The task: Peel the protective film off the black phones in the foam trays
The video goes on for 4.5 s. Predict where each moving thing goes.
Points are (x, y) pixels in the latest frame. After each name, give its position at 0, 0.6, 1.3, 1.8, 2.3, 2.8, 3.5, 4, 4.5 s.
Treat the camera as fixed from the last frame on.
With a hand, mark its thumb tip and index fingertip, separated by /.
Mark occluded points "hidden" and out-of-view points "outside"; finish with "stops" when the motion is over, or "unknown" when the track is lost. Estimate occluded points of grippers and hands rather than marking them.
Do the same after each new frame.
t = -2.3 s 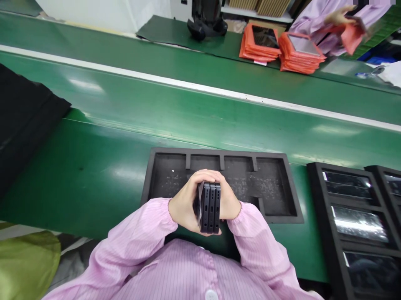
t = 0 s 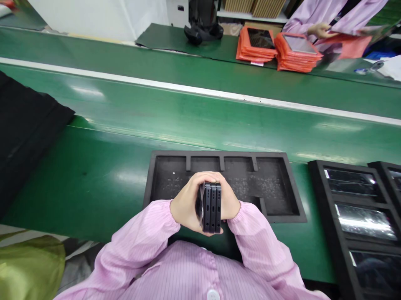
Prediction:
black phone: (213, 208) (214, 200) (214, 206) (215, 207) (214, 205) (214, 204) (213, 208) (213, 203) (212, 201)
black phone: (219, 208) (219, 200) (220, 206) (220, 207) (220, 205) (219, 204) (218, 208) (219, 203) (217, 201)
left hand: (221, 245)/(217, 181) (223, 237)/(217, 174) (223, 243)/(219, 181) (223, 247)/(219, 181) (223, 245)/(218, 180) (223, 235)/(217, 178) (224, 242)/(217, 182) (223, 236)/(217, 179) (222, 234)/(216, 177)

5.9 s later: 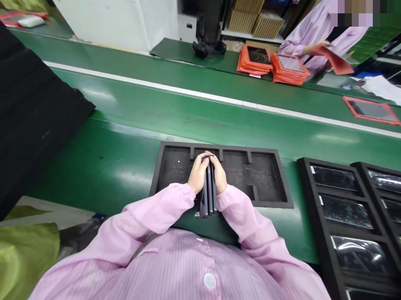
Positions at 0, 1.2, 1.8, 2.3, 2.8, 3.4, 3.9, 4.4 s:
black phone with wrinkled film: (204, 188) (204, 177) stops
black phone: (209, 187) (209, 177) stops
black phone: (214, 186) (214, 177) stops
left hand: (206, 160)/(208, 156) (205, 171)/(214, 147) (207, 174)/(214, 147) (209, 174)/(214, 148) (210, 161)/(214, 149) (209, 164)/(215, 150) (207, 169)/(213, 150) (211, 168)/(216, 152)
right hand: (212, 157)/(205, 153) (215, 170)/(212, 144) (213, 171)/(213, 143) (209, 172)/(214, 144) (211, 162)/(213, 146) (215, 164)/(213, 147) (214, 168)/(212, 146) (210, 168)/(215, 146)

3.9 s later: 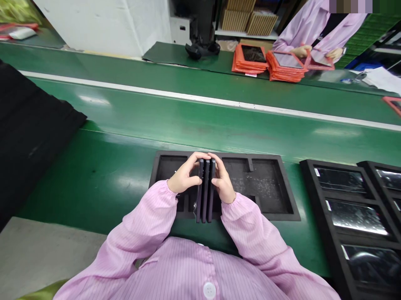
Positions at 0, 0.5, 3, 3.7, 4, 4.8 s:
black phone with wrinkled film: (200, 191) (200, 193) (201, 201) (193, 189) stops
black phone: (206, 191) (206, 193) (208, 201) (200, 189) (202, 192) (197, 190)
black phone: (211, 191) (211, 193) (215, 201) (207, 189) (209, 192) (201, 192)
left hand: (203, 181)/(208, 160) (206, 181)/(211, 162) (213, 230)/(213, 178) (208, 212)/(206, 167) (208, 218)/(206, 170) (209, 163)/(211, 149)

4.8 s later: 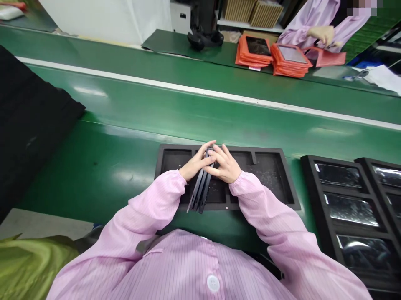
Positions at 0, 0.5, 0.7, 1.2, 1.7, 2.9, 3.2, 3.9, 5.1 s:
black phone: (202, 183) (204, 178) stops
black phone: (206, 185) (208, 178) (210, 178) stops
left hand: (217, 157)/(217, 143) (213, 154)/(211, 149) (213, 153)/(209, 147) (215, 156)/(212, 148) (213, 166)/(217, 147) (211, 158)/(214, 148) (208, 153)/(214, 148) (209, 154)/(210, 149) (213, 158)/(210, 150)
right hand: (210, 165)/(200, 171) (209, 162)/(213, 145) (207, 163)/(209, 148) (208, 165)/(212, 149) (205, 170)/(213, 146) (213, 163)/(212, 148) (217, 161)/(212, 147) (211, 166)/(208, 153) (217, 179)/(216, 169)

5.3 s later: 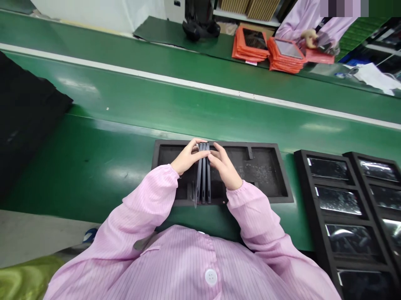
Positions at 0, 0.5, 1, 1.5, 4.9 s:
black phone with wrinkled film: (199, 174) (197, 175) (198, 174) (198, 173) (217, 181)
black phone: (204, 174) (204, 175) (203, 173) (204, 173) (230, 185)
black phone: (209, 174) (209, 175) (207, 173) (209, 173) (237, 185)
left hand: (209, 153)/(207, 144) (209, 152)/(206, 144) (209, 151)/(210, 141) (202, 143)/(210, 140) (215, 200)/(236, 192)
right hand: (209, 155)/(212, 144) (199, 171)/(204, 147) (198, 169)/(203, 148) (200, 168)/(202, 147) (230, 176)/(213, 177)

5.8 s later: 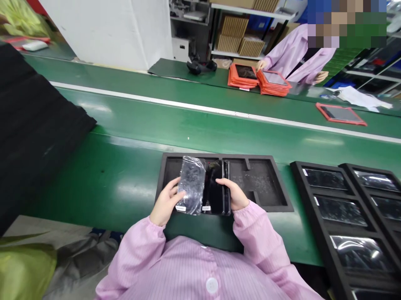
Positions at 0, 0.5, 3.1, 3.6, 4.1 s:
black phone with wrinkled film: (191, 185) (178, 181) (217, 172) stops
black phone: (210, 184) (204, 180) (235, 184) stops
black phone: (219, 185) (215, 180) (264, 195) stops
black phone: (388, 209) hidden outside (388, 215) (354, 207)
left hand: (187, 191)/(182, 179) (174, 189)/(168, 175) unknown

